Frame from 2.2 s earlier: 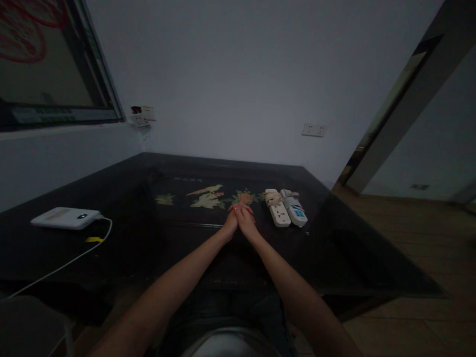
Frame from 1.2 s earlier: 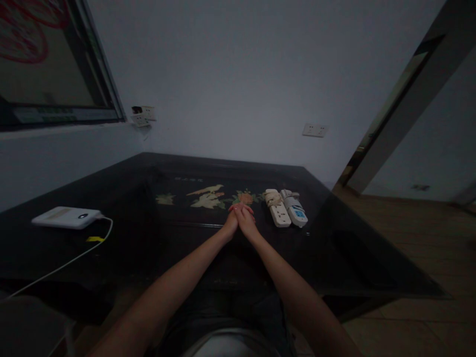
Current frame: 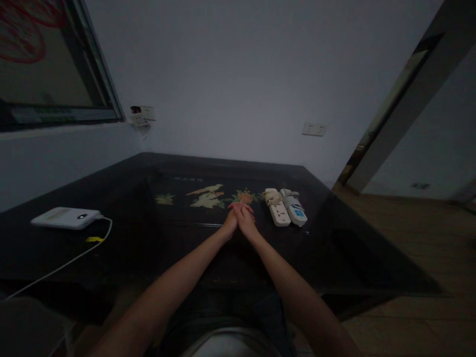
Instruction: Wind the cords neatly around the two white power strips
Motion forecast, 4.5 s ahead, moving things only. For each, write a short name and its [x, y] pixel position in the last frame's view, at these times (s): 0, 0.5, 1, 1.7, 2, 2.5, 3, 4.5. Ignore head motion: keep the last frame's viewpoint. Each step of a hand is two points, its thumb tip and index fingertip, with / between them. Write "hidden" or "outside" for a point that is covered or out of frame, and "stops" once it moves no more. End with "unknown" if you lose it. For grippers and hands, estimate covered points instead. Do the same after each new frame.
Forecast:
white Philips power strip with cord: [277, 207] [277, 207] [277, 207] [275, 202] [275, 201] [246, 200] [245, 201] [251, 207]
right hand: [234, 205]/[227, 208] [234, 205]/[228, 205] [235, 206]/[235, 197] [271, 214]/[280, 203] [268, 214]/[278, 202] [248, 213]/[254, 197] [262, 198]/[258, 198] [253, 205]/[257, 195]

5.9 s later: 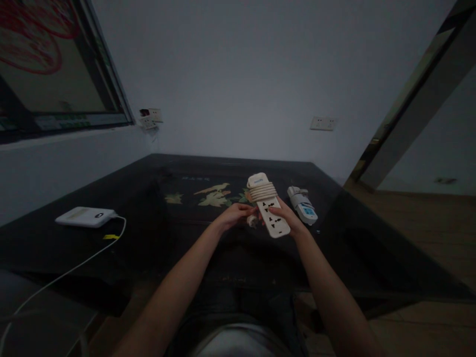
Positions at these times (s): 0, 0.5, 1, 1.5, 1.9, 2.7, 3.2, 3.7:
white Philips power strip with cord: [268, 204] [263, 221] [279, 200] [281, 194] [279, 197] [275, 215] [309, 238] [335, 178]
left hand: [256, 212]/[257, 212] [234, 188]/[235, 185] [255, 207]/[255, 206] [255, 213]/[255, 219] [253, 212]/[250, 217] [232, 192]/[235, 188] [205, 171]/[204, 179] [202, 189]/[201, 194]
right hand: [268, 210]/[265, 197] [264, 228]/[254, 209] [275, 202]/[278, 190] [280, 197]/[280, 189] [279, 196]/[278, 191] [273, 214]/[272, 215] [314, 237]/[299, 230] [339, 179]/[334, 177]

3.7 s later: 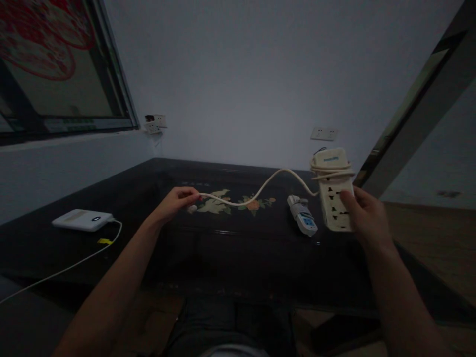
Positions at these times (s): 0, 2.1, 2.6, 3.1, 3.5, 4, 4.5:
white Philips power strip with cord: [335, 190] [333, 190] [297, 209] [283, 261] [313, 218] [307, 220] [296, 258]
left hand: [201, 196]/[199, 201] [218, 217]/[216, 219] [246, 234]/[251, 221] [289, 207]/[294, 212] [246, 202]/[251, 196] [272, 262]/[277, 261] unknown
right hand: [338, 191]/[334, 188] [343, 191]/[330, 186] [309, 211]/[290, 202] [301, 262]/[275, 244] [311, 212]/[305, 209] [330, 224]/[301, 205] [312, 262]/[283, 242]

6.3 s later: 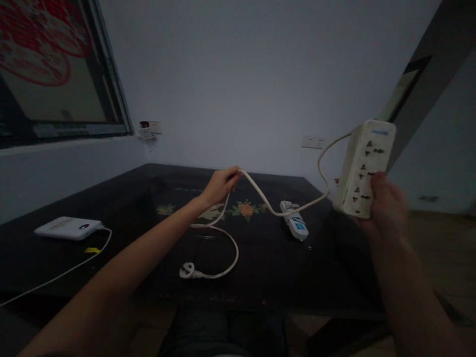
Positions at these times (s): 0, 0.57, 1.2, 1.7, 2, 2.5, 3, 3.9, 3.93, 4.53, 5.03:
white Philips power strip with cord: [367, 170] [456, 199] [302, 202] [230, 199] [205, 196] [195, 204] [209, 242] [230, 260] [228, 254] [175, 231] [207, 246]
left hand: [242, 176]/[245, 179] [209, 154]/[209, 159] [242, 213]/[243, 213] [232, 208]/[236, 203] [205, 201]/[209, 199] [190, 207]/[196, 202] [205, 247]/[212, 233] [217, 276]/[226, 255] [215, 271]/[223, 251] [180, 232]/[182, 231] [203, 255]/[210, 243]

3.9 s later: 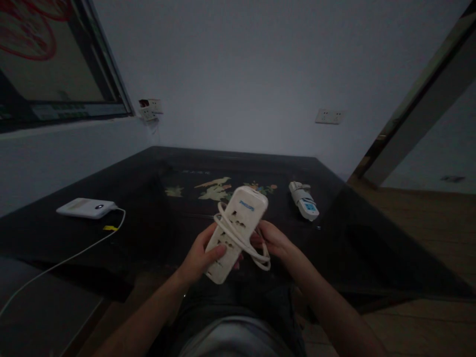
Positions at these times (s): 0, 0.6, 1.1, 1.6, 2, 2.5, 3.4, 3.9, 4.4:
white Philips power strip with cord: [237, 233] [183, 210] [216, 225] [222, 231] [224, 235] [225, 244] [231, 235] stops
left hand: [225, 249]/[232, 230] [188, 212]/[190, 211] [212, 234]/[218, 222] [205, 240]/[227, 249] [204, 272]/[230, 264] [217, 254]/[232, 277] [213, 242]/[228, 254] [222, 239]/[236, 239] [218, 243]/[228, 239]
right hand: [248, 218]/[250, 231] [310, 239]/[306, 253] [282, 217]/[272, 219] [270, 216]/[266, 216] [254, 240]/[256, 249] [249, 244]/[243, 247] [273, 232]/[254, 254] [270, 238]/[252, 242] [260, 245]/[252, 244]

